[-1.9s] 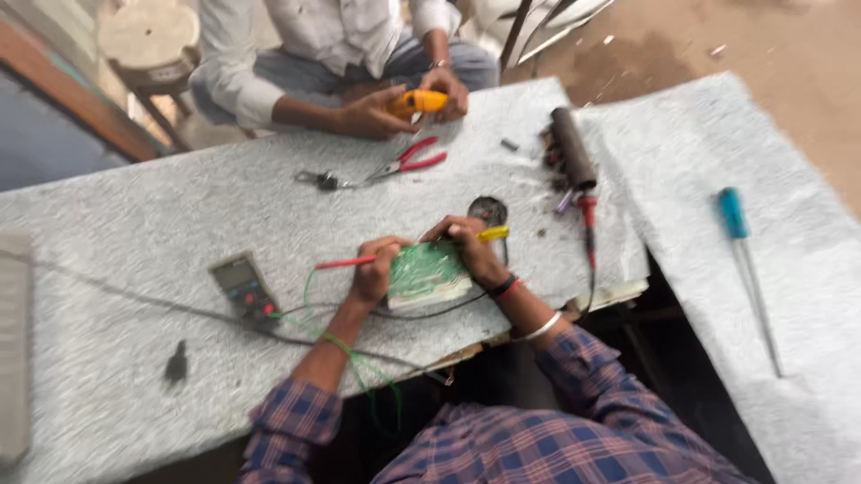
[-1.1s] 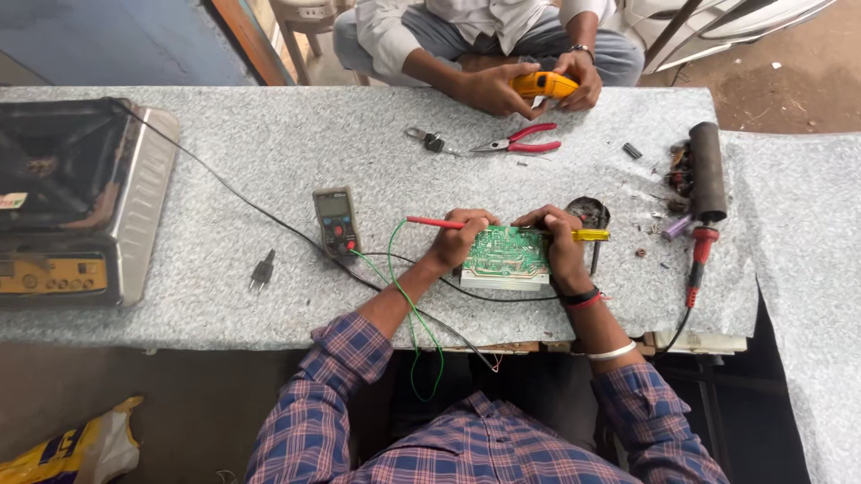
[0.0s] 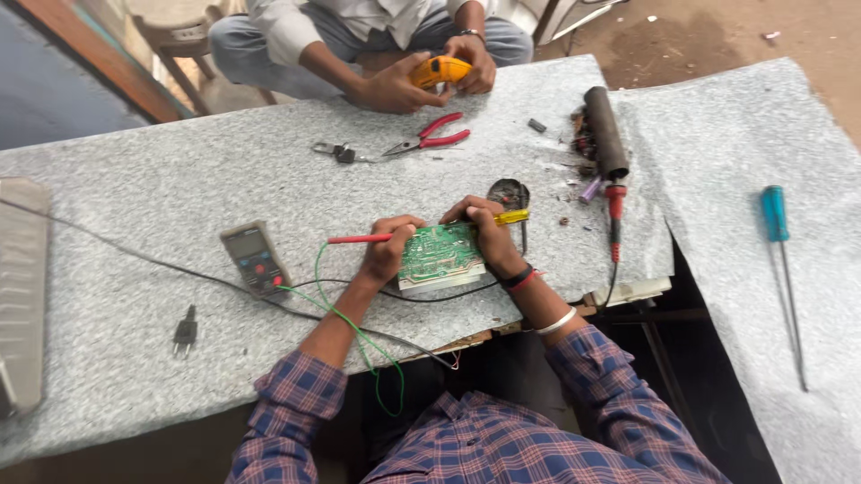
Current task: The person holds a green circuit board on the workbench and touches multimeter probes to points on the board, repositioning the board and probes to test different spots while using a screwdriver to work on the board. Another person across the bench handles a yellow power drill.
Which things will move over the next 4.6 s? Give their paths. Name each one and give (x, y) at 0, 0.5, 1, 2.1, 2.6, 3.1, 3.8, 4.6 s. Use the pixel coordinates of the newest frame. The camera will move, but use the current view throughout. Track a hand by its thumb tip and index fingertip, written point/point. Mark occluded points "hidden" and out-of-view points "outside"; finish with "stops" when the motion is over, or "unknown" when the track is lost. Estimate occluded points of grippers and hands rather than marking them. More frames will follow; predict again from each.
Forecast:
green circuit board: (440, 254) (438, 255) (436, 257) (437, 268) (440, 272) (404, 220) (402, 210) (400, 203)
red multimeter probe: (363, 238) (362, 239) (361, 242) (356, 248) (361, 251) (317, 224) (316, 209) (321, 186)
yellow-handled screwdriver: (509, 216) (503, 216) (502, 218) (500, 230) (506, 234) (504, 200) (483, 186) (477, 177)
left hand: (415, 222)/(430, 228) (414, 226)/(428, 229) (411, 229)/(424, 234) (411, 237)/(423, 242) (415, 241)/(431, 239) (366, 205)/(381, 196) (364, 197)/(382, 197) (372, 181)/(391, 181)
right hand: (465, 203)/(440, 216) (459, 201)/(444, 216) (459, 206)/(445, 219) (460, 227)/(447, 234) (462, 220)/(444, 235) (463, 180)/(451, 187) (439, 185)/(440, 183) (433, 175)/(435, 172)

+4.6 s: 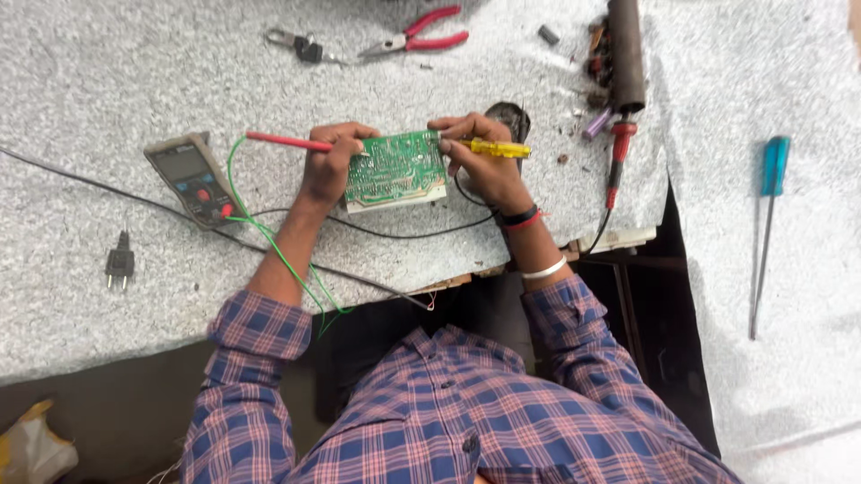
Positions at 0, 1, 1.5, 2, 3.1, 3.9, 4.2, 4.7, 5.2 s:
green circuit board: (396, 169) (395, 173) (392, 181) (382, 182) (388, 176) (388, 180) (394, 185) (396, 184) (407, 156)
red multimeter probe: (295, 141) (304, 141) (313, 146) (229, 225) (207, 169) (278, 158) (328, 153) (344, 156) (351, 174)
yellow-handled screwdriver: (494, 148) (492, 150) (484, 158) (478, 159) (482, 156) (480, 161) (481, 162) (478, 162) (489, 141)
left hand: (362, 139)/(384, 138) (366, 125)/(383, 128) (367, 125)/(380, 131) (199, 146)/(136, 95) (222, 94)/(258, 130) (308, 112)/(335, 134) (383, 148)/(374, 155) (394, 162)/(387, 157) (382, 143)/(386, 131)
right hand: (439, 140)/(442, 135) (433, 147)/(435, 144) (429, 158)/(427, 153) (434, 166)/(428, 159) (436, 161)/(432, 155) (437, 165)/(432, 159) (438, 167)/(433, 161) (432, 164)/(430, 160) (443, 123)/(436, 120)

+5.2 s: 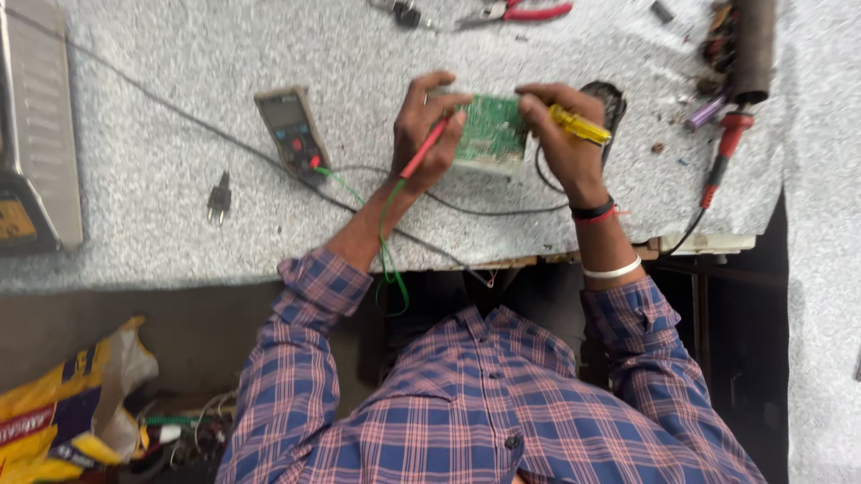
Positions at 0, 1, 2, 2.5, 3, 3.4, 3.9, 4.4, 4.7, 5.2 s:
red multimeter probe: (425, 145) (409, 161) (409, 168) (405, 169) (403, 170) (404, 172) (406, 167) (409, 156) (402, 146) (420, 127)
yellow-handled screwdriver: (574, 124) (565, 164) (560, 168) (557, 165) (558, 162) (559, 162) (560, 160) (552, 160) (551, 154) (581, 136)
left hand: (461, 116)/(466, 104) (445, 126)/(446, 86) (444, 130)/(459, 112) (441, 128)/(457, 115) (439, 129)/(455, 117) (440, 129)/(455, 116) (444, 125)/(457, 108) (446, 117)/(458, 91) (445, 117)/(449, 75) (468, 104)/(485, 93)
right hand: (527, 100)/(520, 97) (524, 139)/(510, 138) (520, 139)/(505, 142) (517, 136)/(503, 138) (516, 138)/(500, 141) (518, 136)/(503, 139) (518, 139)/(505, 143) (511, 134)/(502, 134) (513, 132)/(502, 134) (542, 117)/(524, 126)

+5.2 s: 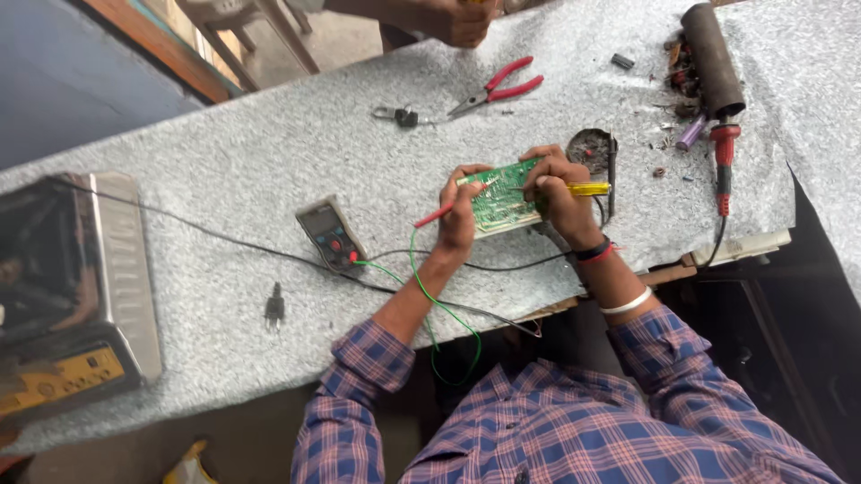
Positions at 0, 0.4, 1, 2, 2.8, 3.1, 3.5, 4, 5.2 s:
green circuit board: (503, 198) (505, 191) (505, 191) (501, 195) (502, 194) (501, 193) (498, 193) (499, 192) (479, 177)
red multimeter probe: (439, 212) (443, 210) (441, 207) (433, 213) (435, 213) (433, 213) (431, 211) (432, 209) (414, 197)
yellow-handled screwdriver: (584, 190) (586, 180) (588, 179) (587, 173) (588, 177) (586, 179) (582, 178) (584, 177) (559, 150)
left hand: (476, 184)/(488, 171) (477, 181)/(488, 170) (478, 177)/(490, 164) (472, 184)/(484, 168) (472, 185)/(487, 170) (470, 183)/(485, 170) (468, 183)/(483, 170) (468, 181)/(483, 168) (446, 168)/(460, 156)
right hand: (544, 181)/(531, 191) (544, 175)/(531, 185) (545, 172)/(532, 182) (543, 171)/(530, 183) (543, 174)/(529, 182) (541, 174)/(528, 185) (539, 176)/(524, 184) (540, 175)/(525, 186) (517, 150)/(504, 163)

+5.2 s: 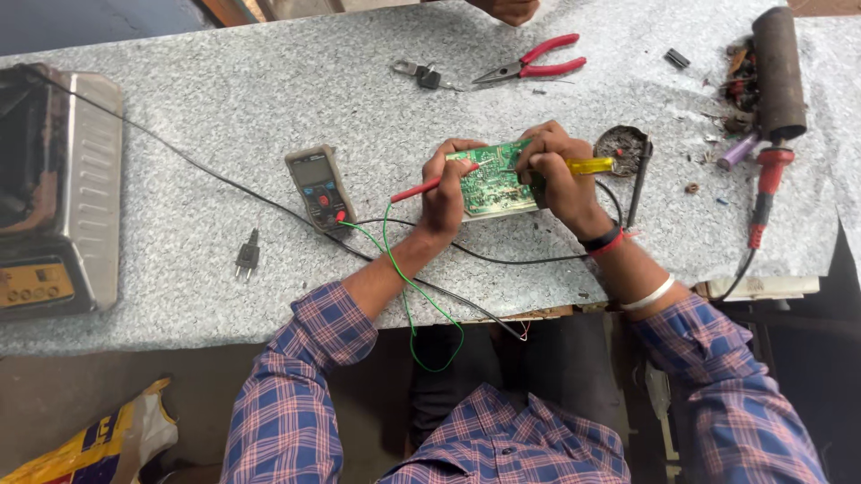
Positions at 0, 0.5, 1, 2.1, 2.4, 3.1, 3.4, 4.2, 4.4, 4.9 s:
yellow-handled screwdriver: (585, 167) (572, 143) (582, 145) (578, 156) (577, 159) (573, 158) (575, 157) (568, 159) (566, 157) (573, 145)
left hand: (462, 163)/(480, 154) (450, 150)/(469, 143) (455, 155)/(472, 146) stops
right hand: (540, 158)/(524, 169) (527, 141)/(512, 152) (536, 143)/(523, 155) (530, 145)/(515, 156) (531, 150)/(515, 159) (528, 144)/(510, 153) (530, 148)/(513, 156) (521, 150)/(508, 158) (522, 155)/(507, 160) (529, 155)/(516, 166)

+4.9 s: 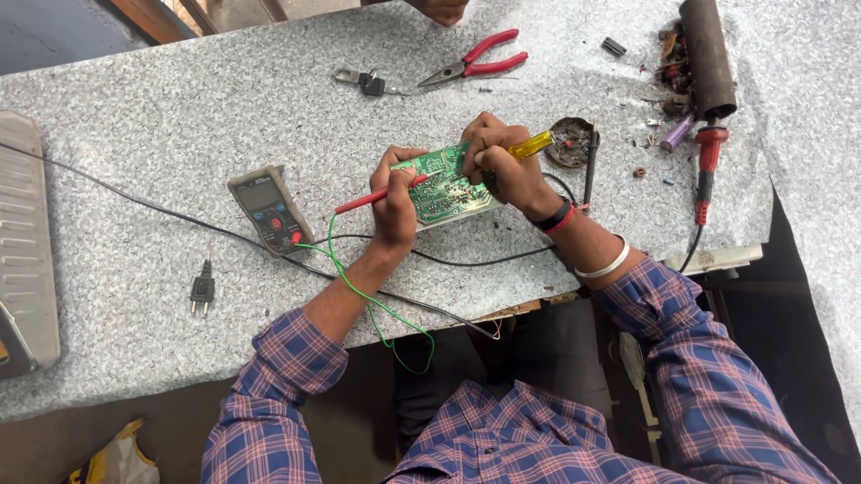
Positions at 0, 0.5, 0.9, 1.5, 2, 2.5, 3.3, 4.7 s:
yellow-handled screwdriver: (527, 147) (526, 147) (528, 145) (528, 144) (527, 146) (522, 151) (498, 185) (490, 179)
left hand: (408, 169)/(423, 161) (405, 167)/(422, 159) (404, 158)/(424, 157) (403, 154)/(426, 158) (403, 154)/(427, 158) (400, 155)/(423, 159) (408, 162)/(422, 159) (365, 151)/(399, 107)
right hand: (485, 160)/(474, 172) (483, 157)/(471, 170) (485, 153)/(471, 165) (486, 152)/(474, 165) (483, 152)/(473, 164) (480, 156)/(473, 166) (444, 171)/(446, 162) (445, 177)/(464, 166)

